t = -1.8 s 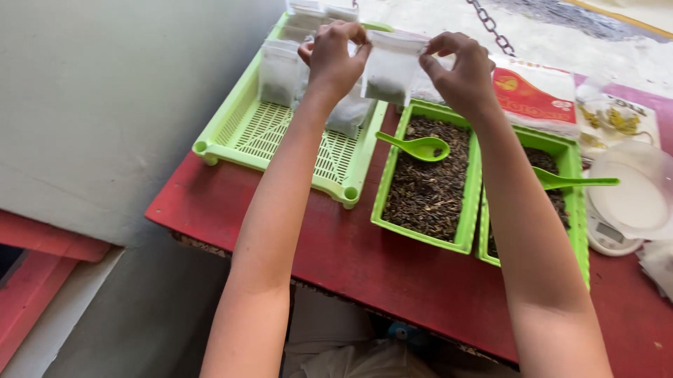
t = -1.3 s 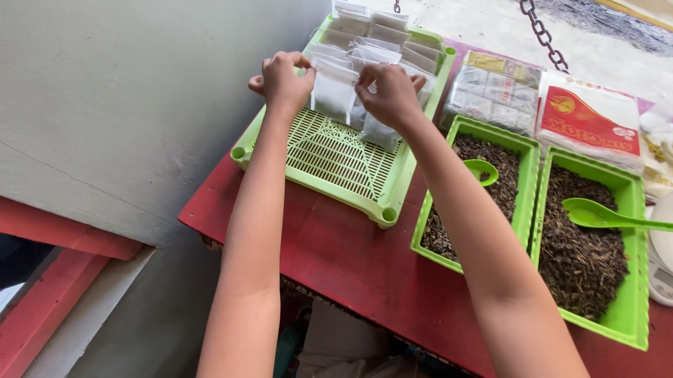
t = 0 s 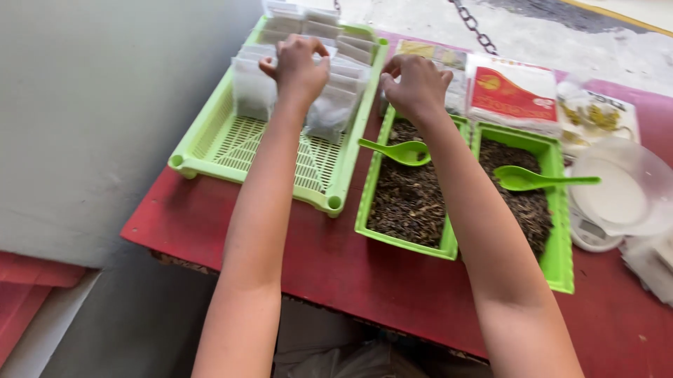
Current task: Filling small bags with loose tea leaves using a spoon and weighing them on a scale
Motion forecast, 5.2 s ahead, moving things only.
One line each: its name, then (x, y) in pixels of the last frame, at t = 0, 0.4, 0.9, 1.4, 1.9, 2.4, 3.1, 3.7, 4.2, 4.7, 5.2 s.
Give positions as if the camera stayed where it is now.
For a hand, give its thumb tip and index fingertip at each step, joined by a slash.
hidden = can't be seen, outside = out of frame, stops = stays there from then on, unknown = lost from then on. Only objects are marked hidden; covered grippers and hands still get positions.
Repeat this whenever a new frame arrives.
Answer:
white drawstring tea bag: hidden outside outside outside outside outside (555, 122) (531, 129) (534, 129) (540, 128) (543, 128)
left hand: (321, 59)/(329, 58) (527, 104)/(522, 106) outside (663, 228)/(662, 225) (658, 226)/(663, 225) outside (520, 88)/(516, 81) (495, 118)/(493, 117) (498, 114)/(496, 109) (521, 134)/(493, 111) (525, 123)/(508, 124)
right hand: (381, 78)/(382, 77) (542, 106)/(538, 106) outside outside outside outside (554, 95)/(563, 90) (530, 128)/(534, 109) (518, 129)/(534, 118) (522, 127)/(543, 118) (514, 128)/(535, 120)

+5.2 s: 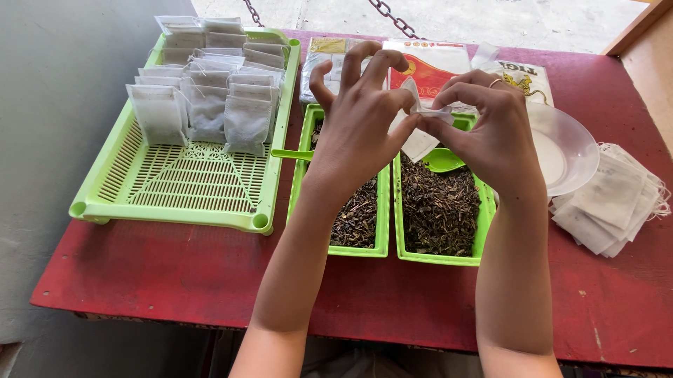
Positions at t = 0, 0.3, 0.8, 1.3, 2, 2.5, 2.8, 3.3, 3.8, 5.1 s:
white drawstring tea bag: (416, 126) (411, 122) (415, 120) (412, 123) (413, 123) (421, 122) (429, 114) (423, 108) (426, 102) (431, 90)
left hand: (420, 115)/(404, 119) (402, 110)/(398, 111) (399, 110)/(394, 114) (399, 112)/(397, 113) (389, 109)/(387, 110) (392, 103)/(390, 107) (412, 116)/(406, 98) (402, 111)/(392, 113) (406, 104)/(396, 108) (412, 109)/(397, 113)
right hand: (413, 122)/(431, 110) (426, 131)/(428, 103) (434, 116)/(443, 105) (425, 135)/(421, 94) (441, 111)/(447, 100) (451, 107)/(457, 95) (457, 102)/(462, 94) (459, 99)/(465, 88) (431, 124)/(428, 93) (437, 114)/(445, 109)

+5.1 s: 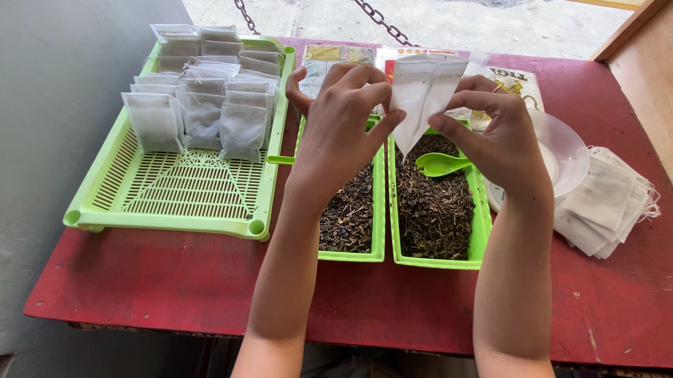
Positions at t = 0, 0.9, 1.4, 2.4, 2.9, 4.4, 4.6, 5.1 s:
white drawstring tea bag: (423, 97) (419, 124) (417, 129) (398, 126) (396, 131) (404, 140) (404, 142) (402, 146)
green plastic spoon: (444, 164) (444, 164) (444, 164) (444, 164) (451, 162) (445, 163) (449, 164) (468, 152)
left hand: (404, 115)/(389, 120) (410, 136)/(396, 130) (411, 170)/(387, 134) (390, 155)/(382, 113) (393, 157)/(382, 128) (403, 164)/(391, 141) (404, 165)/(389, 145) (402, 169)/(387, 147)
right hand: (429, 120)/(437, 115) (435, 125)/(436, 113) (439, 124)/(453, 98) (462, 145)/(464, 108) (486, 159)/(486, 152) (460, 148)/(448, 150) (464, 141)/(455, 149) (496, 117)/(483, 129)

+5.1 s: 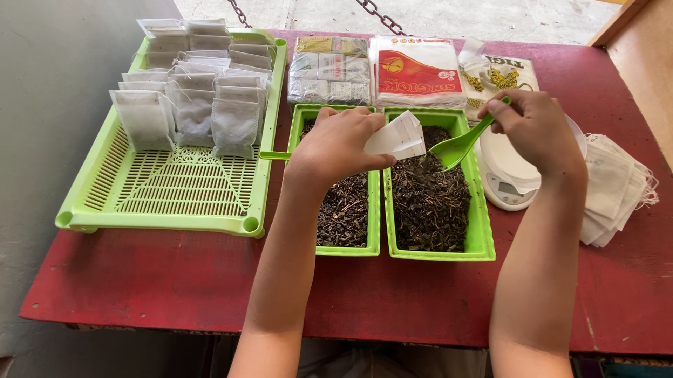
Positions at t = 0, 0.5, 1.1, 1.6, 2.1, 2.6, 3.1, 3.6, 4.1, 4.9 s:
white drawstring tea bag: (396, 138) (396, 148) (412, 137) (403, 124) (390, 116) (390, 121) (392, 126) (391, 138) (407, 153) (405, 147)
green plastic spoon: (463, 142) (485, 120) (472, 106) (473, 88) (449, 136) (438, 151) (452, 155) (473, 137) (480, 113) (468, 108)
left hand: (396, 161)/(381, 139) (393, 169)/(376, 155) (418, 169)/(412, 133) (409, 149)/(399, 120) (385, 144)/(377, 114) (383, 148)/(384, 110) (384, 152)/(380, 124) (383, 163)/(370, 145) (400, 180)/(388, 162) (406, 171)/(392, 151)
right hand: (491, 105)/(478, 118) (542, 78)/(520, 89) (521, 90)/(509, 95) (552, 86)/(537, 91) (470, 109)/(464, 109) (461, 131)/(448, 136) (478, 126)/(468, 137) (523, 102)/(503, 112) (548, 80)/(523, 87) (528, 94)/(510, 94)

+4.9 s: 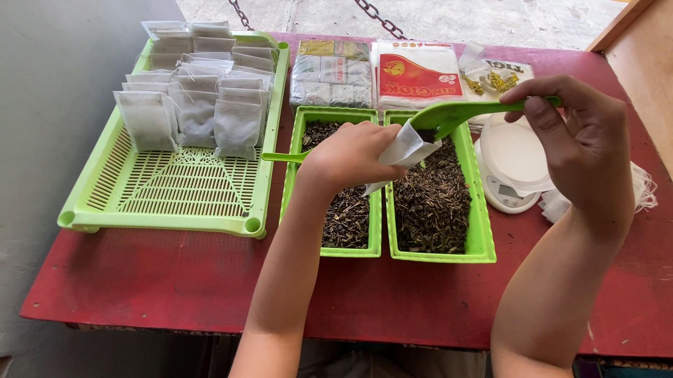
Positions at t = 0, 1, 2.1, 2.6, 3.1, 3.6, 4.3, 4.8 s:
white drawstring tea bag: (406, 149) (385, 129) (429, 96) (425, 112) (434, 98) (439, 89) (435, 83) (452, 89)
green plastic spoon: (468, 111) (448, 156) (435, 156) stops
left hand: (406, 174)/(393, 154) (381, 154)/(371, 132) (441, 161)/(400, 102) (416, 155)/(389, 146) (413, 141)/(398, 129) (395, 136)/(386, 135) (409, 139)/(391, 137) (409, 129)/(410, 137)
right hand: (527, 98)/(510, 98) (488, 131)/(468, 139) (439, 107)/(442, 111) (453, 108)/(450, 106) (414, 144)/(418, 129) (419, 148)/(423, 126) (426, 145)/(436, 139) (434, 141)/(438, 121)

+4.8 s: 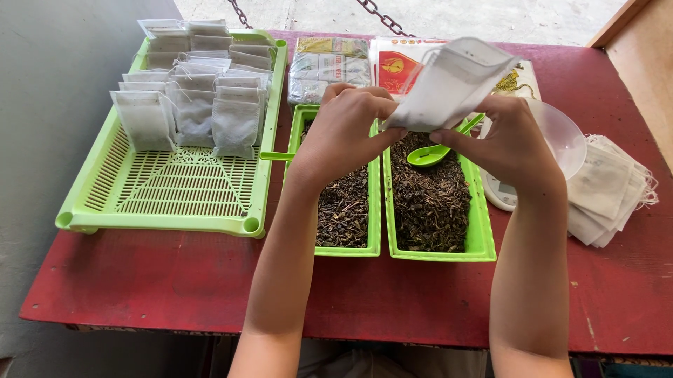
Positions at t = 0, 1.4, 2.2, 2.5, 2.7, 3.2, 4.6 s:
white drawstring tea bag: (450, 86) (438, 70) (462, 57) (453, 68) (463, 56) (444, 73) (455, 90)
left hand: (407, 127)/(408, 135) (434, 137)/(414, 134) (417, 123)/(406, 127) (420, 120)/(418, 123) (411, 117)/(408, 116) (427, 128)/(407, 133) (429, 149)/(426, 123)
right hand: (432, 139)/(437, 119) (449, 118)/(452, 117) (465, 105)/(469, 104) (447, 114)/(455, 121) (465, 103)/(463, 95) (432, 135)/(438, 110) (440, 111)/(446, 106)

